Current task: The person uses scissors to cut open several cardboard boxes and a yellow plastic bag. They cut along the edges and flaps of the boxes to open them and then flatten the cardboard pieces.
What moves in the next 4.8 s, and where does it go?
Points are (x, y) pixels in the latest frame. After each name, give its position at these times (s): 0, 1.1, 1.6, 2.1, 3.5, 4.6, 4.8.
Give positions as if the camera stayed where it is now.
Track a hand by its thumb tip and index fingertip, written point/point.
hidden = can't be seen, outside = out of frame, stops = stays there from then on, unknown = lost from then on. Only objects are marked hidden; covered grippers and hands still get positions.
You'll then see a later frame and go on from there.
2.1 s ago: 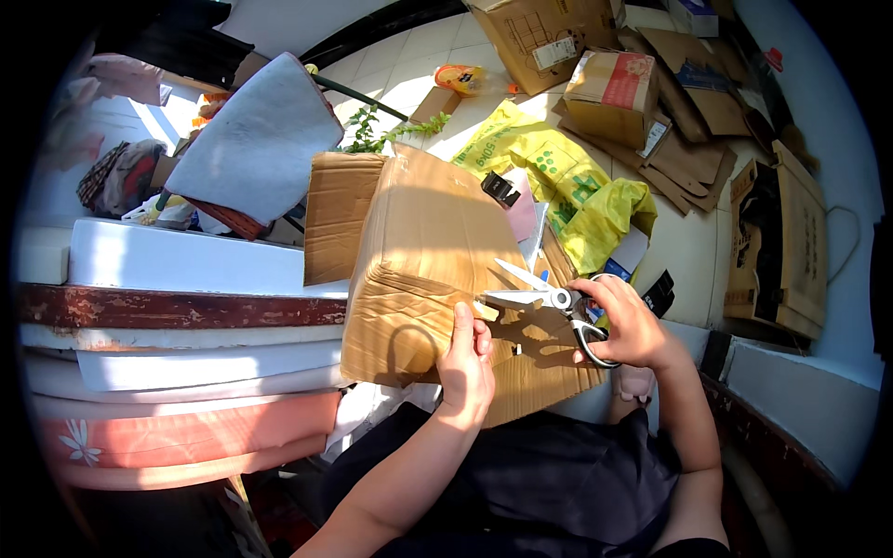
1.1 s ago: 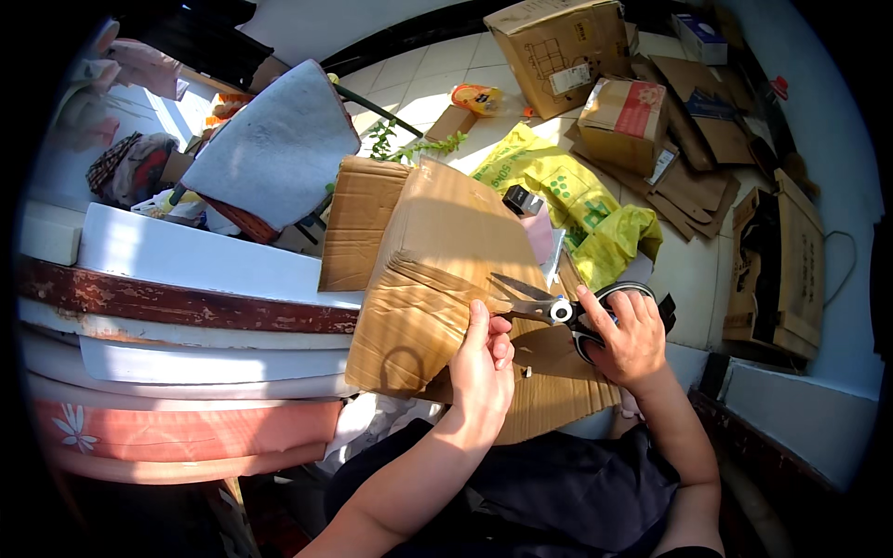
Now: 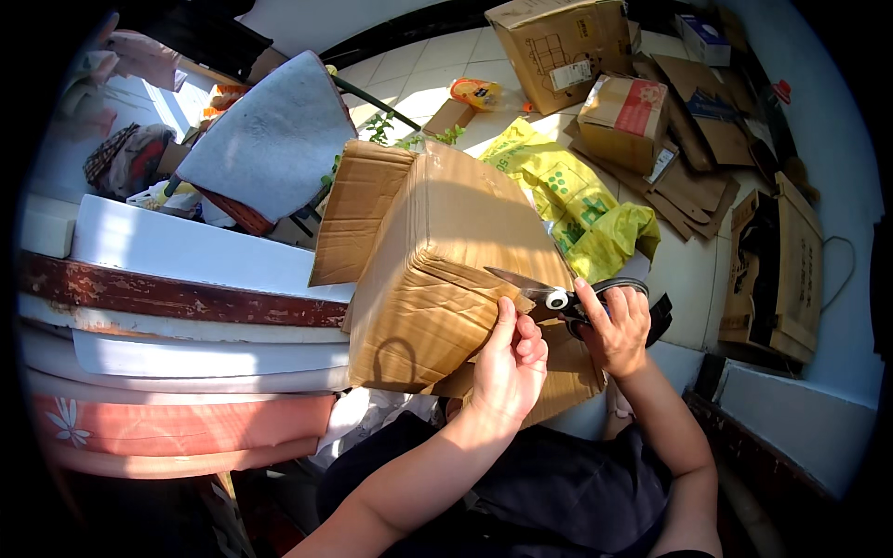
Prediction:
black-and-white handled scissors: (557, 299) (607, 321) (479, 420) (475, 417) (471, 392) (683, 322) (676, 318)
creased brown cardboard box: (449, 272) (449, 296) (431, 279) (443, 268) (434, 284) (439, 289) (421, 292)
left hand: (494, 297)/(516, 323) (465, 399)/(474, 389) (422, 333)/(426, 328) (452, 318)/(459, 312) (432, 298)/(434, 297) (466, 336)/(465, 326) (454, 333)/(456, 322)
right hand: (587, 318)/(579, 278) (619, 357)/(627, 286) (525, 437)/(529, 382) (509, 430)/(519, 387) (526, 393)/(499, 364) (683, 345)/(693, 316) (675, 331)/(688, 311)

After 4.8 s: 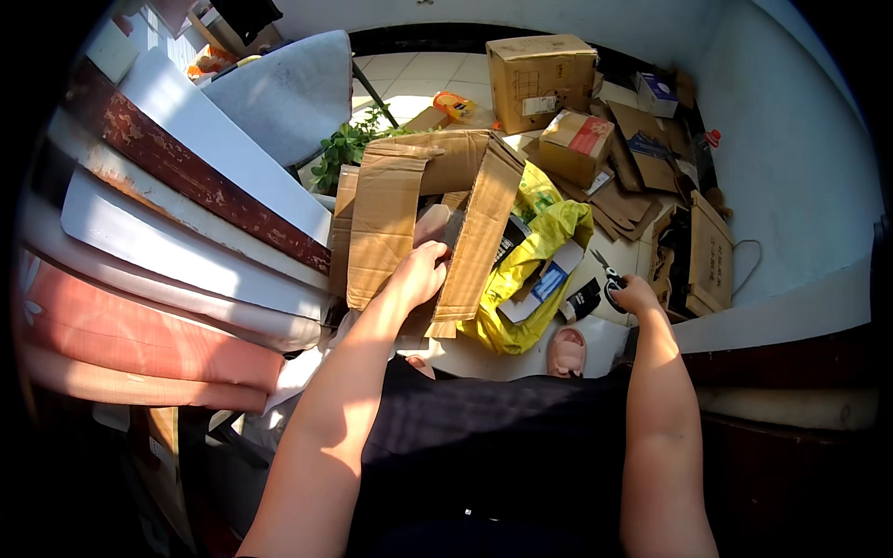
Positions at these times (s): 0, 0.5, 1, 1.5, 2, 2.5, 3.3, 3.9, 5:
black-and-white handled scissors: (611, 276) (631, 273) (629, 317) (621, 289) stops
creased brown cardboard box: (424, 226) (438, 219) (457, 223) (456, 237) (443, 243) (444, 247) (488, 251) (494, 235) (484, 239)
left hand: (446, 262)/(447, 255) (498, 269)/(485, 252) (534, 296)/(523, 272) (539, 300)/(533, 279) (434, 268)/(404, 203) (400, 246)/(385, 239) (489, 273)/(487, 231) (472, 238)/(467, 207) (451, 227)/(437, 196)
right hand: (610, 291)/(619, 281) (624, 295)/(642, 280) (621, 341)/(629, 329) (556, 233)/(576, 207) (586, 260)/(592, 251) (558, 256)/(553, 245) (574, 234)/(564, 224) (601, 198)/(563, 198) (516, 219)/(507, 220)

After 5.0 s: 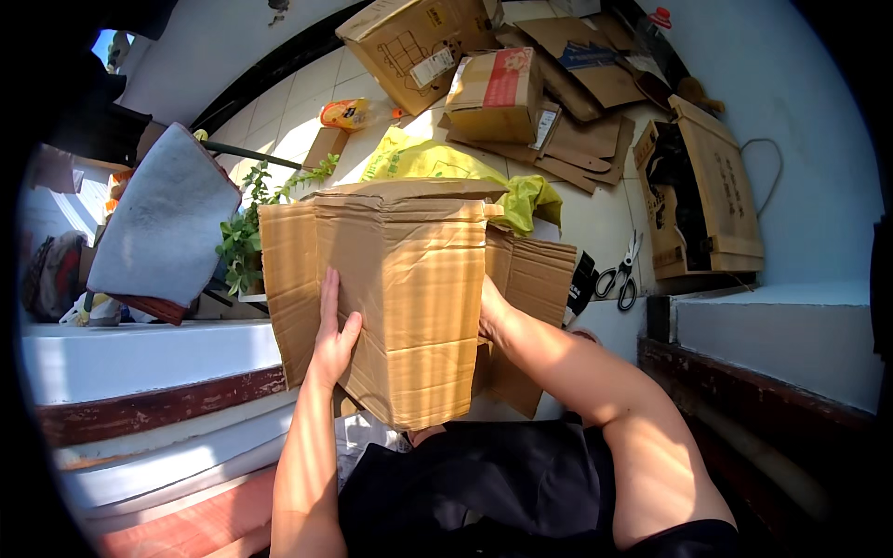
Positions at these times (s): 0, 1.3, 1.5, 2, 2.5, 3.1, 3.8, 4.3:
creased brown cardboard box: (412, 300) (437, 311) (413, 267) (445, 273) (453, 276) (438, 265) (449, 276) (434, 287)
left hand: (360, 313)/(333, 272) (418, 433)/(412, 391) (396, 376)/(366, 325) (448, 372)/(450, 330) (469, 373)/(475, 333) (388, 313)/(363, 299) (420, 326)/(386, 303) (410, 344)/(365, 320)
right hand: (440, 253)/(434, 251) (563, 208)/(536, 211) (455, 357)/(430, 320) (515, 403)/(536, 396) (492, 235)/(500, 173) (505, 266)/(530, 235) (469, 264)/(477, 250) (473, 297)/(477, 283)

